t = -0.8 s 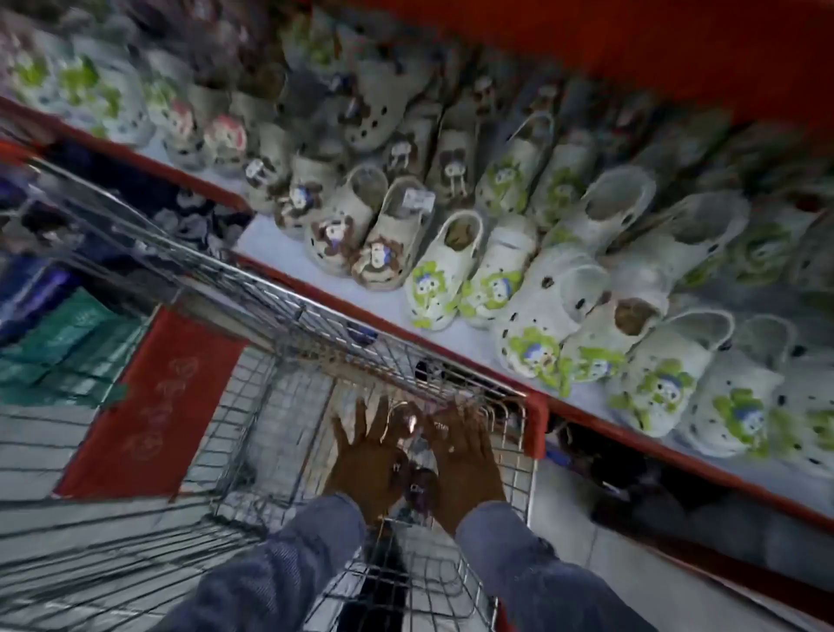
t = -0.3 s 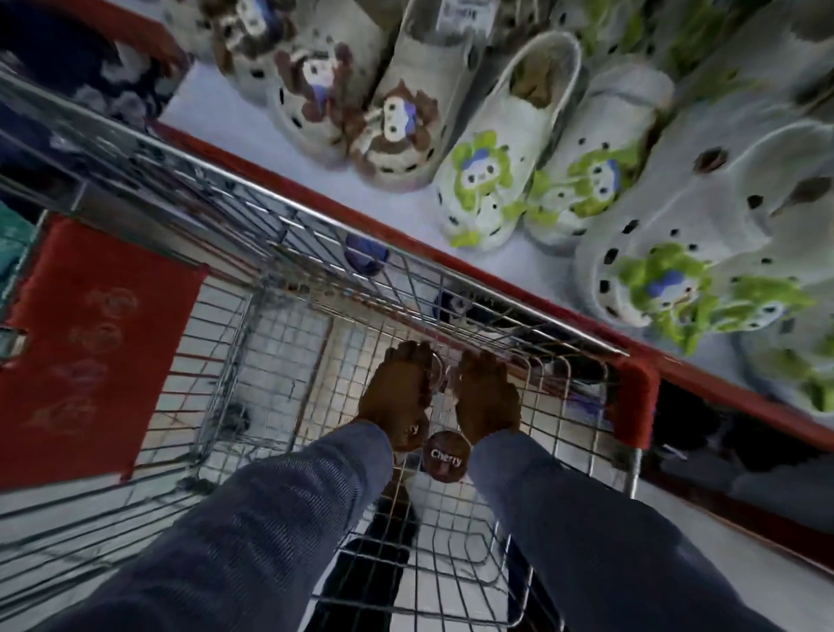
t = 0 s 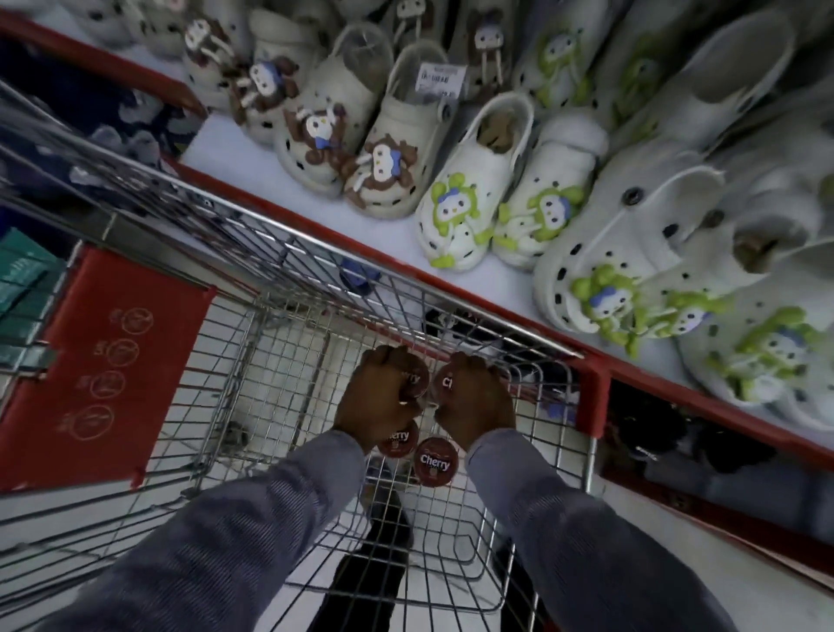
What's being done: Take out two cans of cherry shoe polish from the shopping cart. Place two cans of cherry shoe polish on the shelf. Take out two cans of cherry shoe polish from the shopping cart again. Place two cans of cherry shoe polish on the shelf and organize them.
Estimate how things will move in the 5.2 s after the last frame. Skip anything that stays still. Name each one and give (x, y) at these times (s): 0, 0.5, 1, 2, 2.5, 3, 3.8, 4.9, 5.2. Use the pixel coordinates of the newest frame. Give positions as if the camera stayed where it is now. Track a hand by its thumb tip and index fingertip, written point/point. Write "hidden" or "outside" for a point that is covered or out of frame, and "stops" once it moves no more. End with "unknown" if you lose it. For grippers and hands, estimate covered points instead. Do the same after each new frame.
round Cherry shoe polish tin: (412, 379) (411, 210) hidden outside stops
round Cherry shoe polish tin: (448, 383) outside hidden hidden hidden hidden hidden hidden hidden
round Cherry shoe polish tin: (397, 438) (397, 438) (397, 438) (397, 438) (397, 438) (397, 438) (392, 417) hidden hidden
round Cherry shoe polish tin: (435, 461) (435, 461) (435, 461) (435, 461) (435, 461) (435, 461) (465, 416) hidden hidden

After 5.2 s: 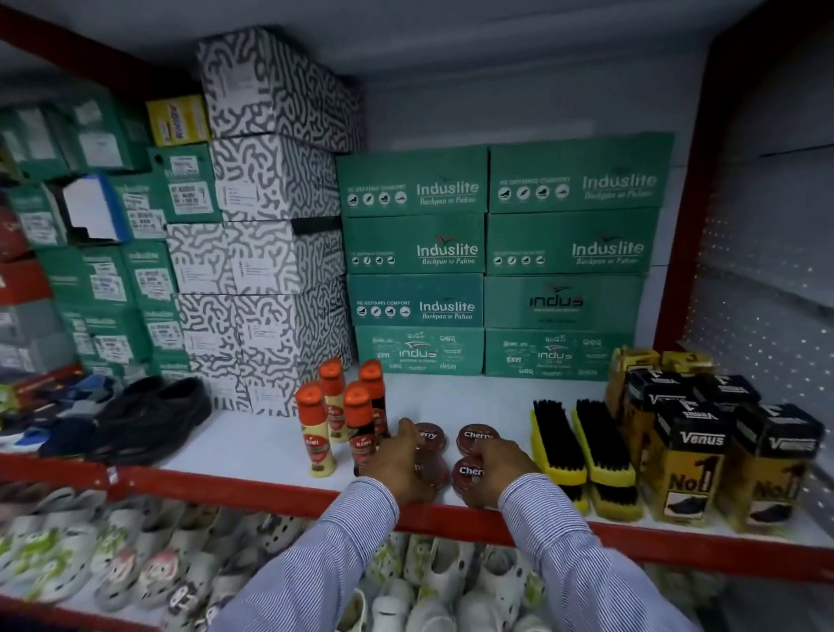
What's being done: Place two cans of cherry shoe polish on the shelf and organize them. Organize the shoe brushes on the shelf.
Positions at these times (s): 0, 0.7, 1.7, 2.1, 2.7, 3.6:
left hand: (436, 490)/(414, 439) (447, 437)/(432, 435) (442, 436)/(422, 428) (444, 477)/(430, 476) (440, 482)/(441, 468) (511, 463)/(533, 416)
right hand: (456, 483)/(465, 451) (467, 442)/(463, 441) (468, 440)/(465, 434) (460, 487)/(462, 475) (447, 484)/(451, 469) (582, 445)/(565, 408)

